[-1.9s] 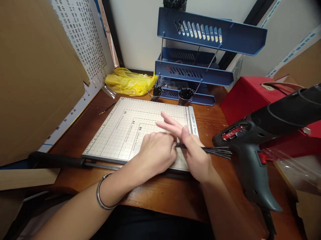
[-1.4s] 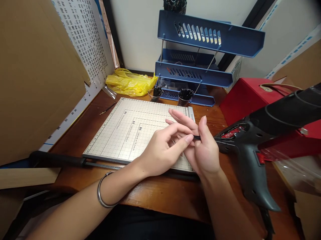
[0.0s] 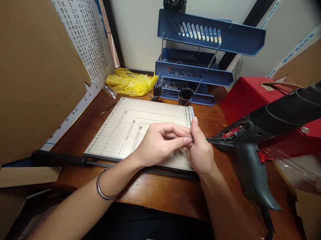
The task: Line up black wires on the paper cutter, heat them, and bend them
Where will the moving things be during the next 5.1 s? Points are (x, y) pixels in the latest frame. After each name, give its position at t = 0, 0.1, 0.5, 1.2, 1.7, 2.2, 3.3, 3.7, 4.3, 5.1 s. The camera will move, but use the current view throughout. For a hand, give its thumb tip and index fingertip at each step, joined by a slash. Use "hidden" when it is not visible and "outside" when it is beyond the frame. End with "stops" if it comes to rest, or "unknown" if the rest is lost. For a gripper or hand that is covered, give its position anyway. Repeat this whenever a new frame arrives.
bundle of black wires: (213, 141) (211, 141) (193, 90) (181, 91) (184, 91) hidden hidden hidden hidden hidden
clear plastic cup of black wires: (186, 97) (186, 97) (186, 97) (186, 97) (186, 97) (186, 97) (188, 91) (201, 112) (186, 124) (189, 127)
left hand: (193, 141)/(190, 142) (193, 141)/(190, 142) (183, 88)/(181, 90) (177, 89)/(181, 91) (182, 96)/(181, 93) (180, 93)/(181, 95) (194, 93)/(189, 77) (215, 115)/(209, 86) (202, 114)/(175, 95) (187, 108)/(189, 108)
right hand: (191, 116)/(180, 146) (190, 118)/(181, 148) (184, 116)/(179, 123) (192, 113)/(183, 133) (190, 114)/(181, 134) (189, 115)/(181, 134) (197, 113)/(189, 123) (187, 120)/(203, 104) (180, 129)/(184, 109) (177, 133)/(180, 114)

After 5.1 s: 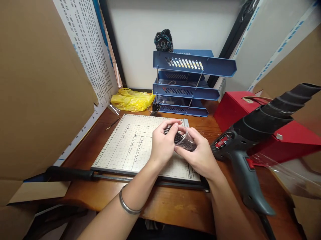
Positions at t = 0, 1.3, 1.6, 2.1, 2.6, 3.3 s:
clear plastic cup of black wires: (183, 139) (185, 135) (190, 133) (187, 131) (181, 106) (179, 110)
left hand: (179, 124)/(181, 123) (198, 136)/(184, 112) (203, 147)/(186, 117) (206, 137)/(192, 121) (191, 105)/(182, 101) (191, 114)/(182, 106)
right hand: (172, 145)/(174, 129) (180, 139)/(185, 122) (181, 134)/(192, 120) (180, 135)/(190, 119) (192, 132)/(208, 113) (200, 126)/(205, 119)

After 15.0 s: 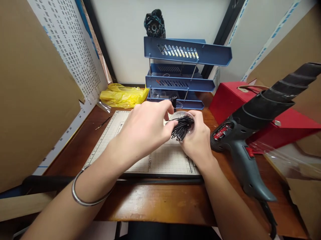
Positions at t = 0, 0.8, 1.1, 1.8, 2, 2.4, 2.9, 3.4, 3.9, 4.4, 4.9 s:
clear plastic cup of black wires: (184, 126) (183, 129) (182, 130) (185, 129) (185, 129) (183, 130) (181, 127) (188, 123) (198, 123) (195, 123) (187, 127)
small bunch of black wires: hidden hidden hidden hidden hidden hidden (177, 116) (167, 102) (176, 144) (176, 147) (175, 148)
left hand: (173, 121)/(172, 119) (175, 133)/(167, 138) (169, 131)/(169, 137) (169, 131)/(166, 139) (169, 130)/(167, 135) (171, 123)/(163, 130) (166, 117)/(160, 127) (153, 101)/(146, 111) (168, 144)/(168, 149) (167, 144)/(167, 143) (200, 142)/(184, 107)
right hand: (176, 126)/(183, 116) (173, 129)/(178, 118) (176, 129)/(177, 119) (177, 128)/(179, 118) (176, 128)/(178, 117) (175, 127)/(176, 118) (177, 128)/(176, 117) (180, 126)/(184, 122) (186, 125)/(193, 121) (184, 128)/(190, 122) (177, 133)/(183, 125)

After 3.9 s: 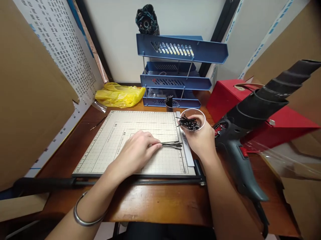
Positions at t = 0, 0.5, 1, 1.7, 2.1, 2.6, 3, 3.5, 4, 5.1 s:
clear plastic cup of black wires: (192, 123) (189, 123) (181, 127) (186, 127) (191, 125) (180, 120) (177, 122) (178, 123) (172, 125) (148, 105)
left hand: (162, 144)/(162, 150) (161, 145)/(161, 143) (192, 143)/(177, 106) (203, 132)/(191, 109) (202, 139)/(174, 109) (188, 124)/(183, 112) (176, 110)/(161, 92) (174, 107)/(166, 93) (170, 106)/(170, 113) (150, 97)/(145, 98)
right hand: (180, 125)/(188, 121) (178, 128)/(185, 122) (171, 133)/(177, 125) (181, 129)/(182, 119) (180, 126)/(188, 122) (170, 130)/(174, 116) (166, 130)/(173, 118) (167, 129)/(177, 117) (163, 133)/(173, 121) (171, 127)/(184, 110)

